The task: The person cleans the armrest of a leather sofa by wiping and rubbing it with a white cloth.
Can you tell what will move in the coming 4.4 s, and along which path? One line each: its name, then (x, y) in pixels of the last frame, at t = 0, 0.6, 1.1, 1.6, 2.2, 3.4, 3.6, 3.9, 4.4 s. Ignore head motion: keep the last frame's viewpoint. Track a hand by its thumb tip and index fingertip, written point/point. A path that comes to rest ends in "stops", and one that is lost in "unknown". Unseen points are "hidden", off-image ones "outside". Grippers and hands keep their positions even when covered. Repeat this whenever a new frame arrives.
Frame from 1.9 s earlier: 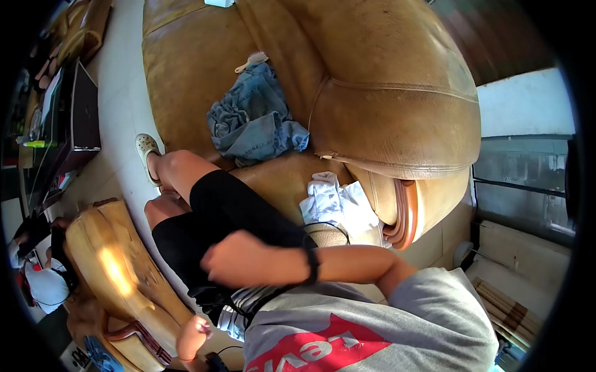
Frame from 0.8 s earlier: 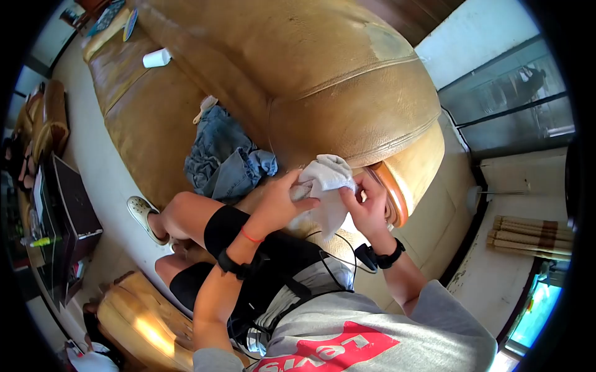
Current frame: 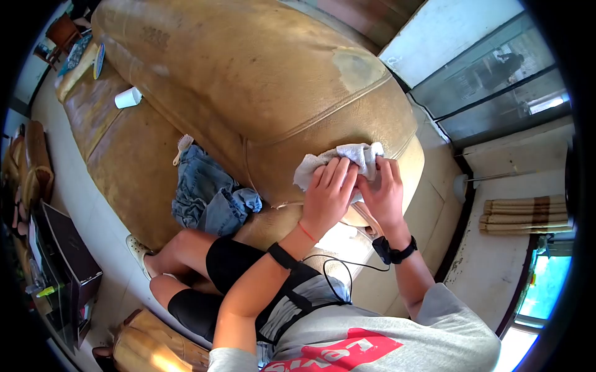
white cloth: (341, 166) (319, 176) (325, 186) (354, 190) (336, 150) (329, 210) (324, 213) (283, 229) (320, 241)
left hand: (353, 187)/(355, 167) (332, 187)/(332, 177) (330, 194)/(331, 184) (349, 197)/(357, 185) (355, 168)/(355, 160) (332, 217)/(325, 213) (322, 211)/(318, 204) (317, 215)/(318, 210) (323, 226)/(331, 221)
right hand: (362, 176)/(374, 158) (343, 170)/(355, 170) (337, 180)/(351, 180) (360, 194)/(374, 192) (361, 147)/(363, 132) (353, 194)/(353, 187) (352, 194)/(346, 195) (327, 222)/(326, 223) (339, 220)/(338, 213)

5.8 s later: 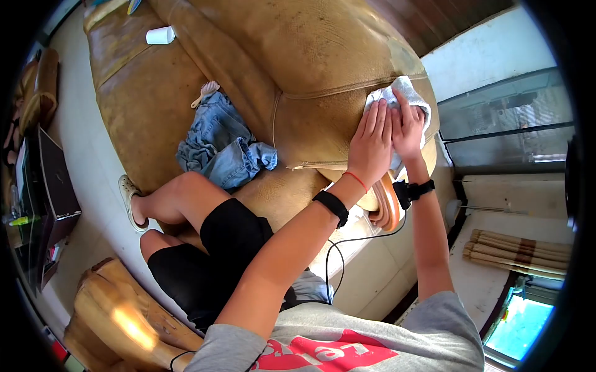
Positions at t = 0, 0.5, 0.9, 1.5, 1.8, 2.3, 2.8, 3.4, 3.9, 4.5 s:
white cloth: (397, 112) (392, 110) (391, 109) (393, 119) (395, 113) (388, 114) (357, 144) (383, 130) (379, 124) (383, 122)
left hand: (392, 139)/(387, 109) (381, 143)/(378, 117) (379, 141)/(377, 119) (377, 141)/(378, 120) (377, 140)/(379, 118) (370, 144)/(373, 129) (326, 165)/(328, 154) (392, 135)/(377, 109) (381, 124)/(372, 101) (380, 126)/(374, 100)
right hand: (394, 111)/(393, 91) (385, 119)/(384, 95) (387, 114)/(386, 91) (391, 118)/(398, 104) (387, 110)/(406, 89) (379, 119)/(371, 94) (343, 155)/(338, 133) (398, 135)/(415, 113) (385, 119)/(402, 97) (391, 119)/(401, 101)

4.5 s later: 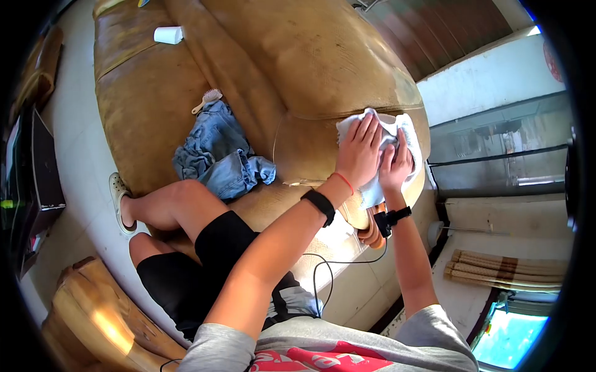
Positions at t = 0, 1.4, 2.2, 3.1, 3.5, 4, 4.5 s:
left hand: (380, 150)/(377, 127) (369, 164)/(371, 141) (367, 166)/(371, 144) (359, 174)/(360, 147) (362, 155)/(361, 129) (368, 166)/(356, 138) (367, 154)/(359, 131)

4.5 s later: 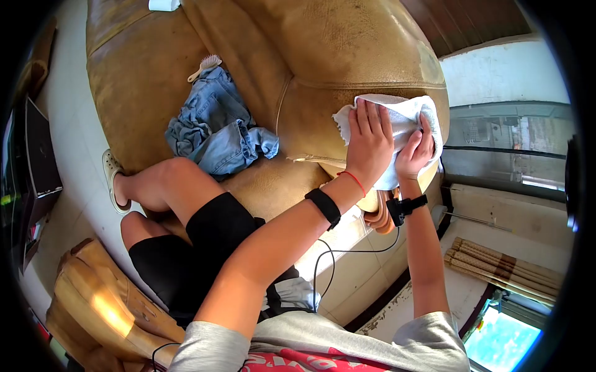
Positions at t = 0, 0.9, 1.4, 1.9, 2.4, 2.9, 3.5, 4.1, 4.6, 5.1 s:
white cloth: (395, 130) (397, 132) (396, 133) (397, 131) (393, 140) (395, 144) (379, 168) (357, 202) (383, 175) (389, 168)
left hand: (385, 133)/(379, 107) (378, 150)/(376, 126) (378, 150)/(376, 126) (377, 150)/(376, 126) (372, 152)/(375, 126) (372, 154)/(373, 129) (346, 178)/(347, 170) (318, 202)/(319, 198) (384, 175)/(387, 164) (390, 166)/(393, 160)
right hand: (417, 135)/(419, 118) (419, 130)/(421, 114) (419, 130)/(421, 114) (413, 130)/(419, 115) (410, 132)/(412, 125) (411, 134)/(409, 134) (394, 161)/(392, 165) (371, 196)/(376, 185) (408, 184)/(414, 171) (406, 154)/(412, 157)

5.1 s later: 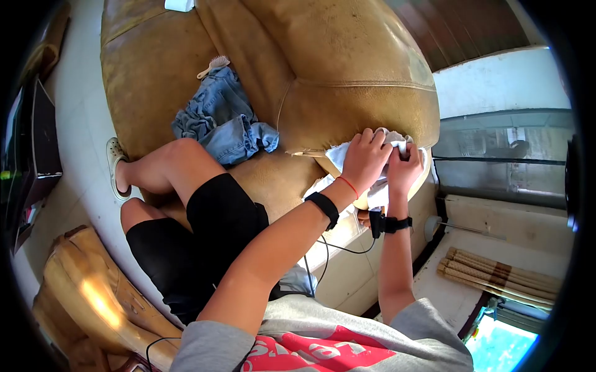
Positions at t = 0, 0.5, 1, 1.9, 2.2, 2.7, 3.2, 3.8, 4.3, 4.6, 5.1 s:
white cloth: (380, 158) (381, 159) (374, 158) (373, 160) (384, 155) (386, 164) (383, 166) (387, 164) (395, 142) (387, 147) (386, 126)
left hand: (381, 155)/(383, 150) (368, 169)/(375, 156) (359, 174)/(364, 160) (359, 173)/(360, 166) (358, 172)/(362, 167) (355, 173)/(360, 167) (349, 176)/(358, 172) (353, 178)/(363, 158) (376, 160)/(385, 133) (351, 168)/(366, 143) (361, 149)/(366, 120)
right hand: (396, 147)/(402, 149) (397, 153)/(407, 140) (372, 160)/(381, 143) (367, 165)/(375, 145) (365, 163)/(378, 141) (364, 167)/(380, 146) (358, 171)/(378, 148) (370, 171)/(388, 150) (383, 139)/(404, 122) (375, 140)/(397, 125) (378, 113)/(402, 98)

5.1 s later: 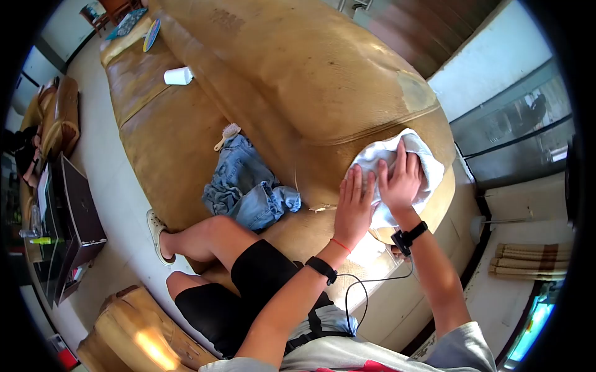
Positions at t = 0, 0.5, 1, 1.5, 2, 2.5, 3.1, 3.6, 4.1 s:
white cloth: (391, 172) (388, 178) (390, 180) (389, 183) (389, 188) (390, 188) (414, 193) (400, 189) (394, 190)
left hand: (373, 199)/(370, 172) (350, 203)/(360, 182) (344, 206)/(356, 188) (343, 209)/(355, 191) (346, 227)/(352, 207) (344, 227)/(352, 208) (376, 217)/(381, 217) (361, 214)/(367, 214) (351, 202)/(354, 196)
right hand: (381, 161)/(401, 138) (386, 166)/(397, 145) (385, 169)/(392, 148) (385, 169)/(390, 150) (380, 177)/(379, 164) (380, 178)/(378, 165) (531, 178)/(543, 179) (414, 198)/(431, 179) (411, 189)/(416, 187)

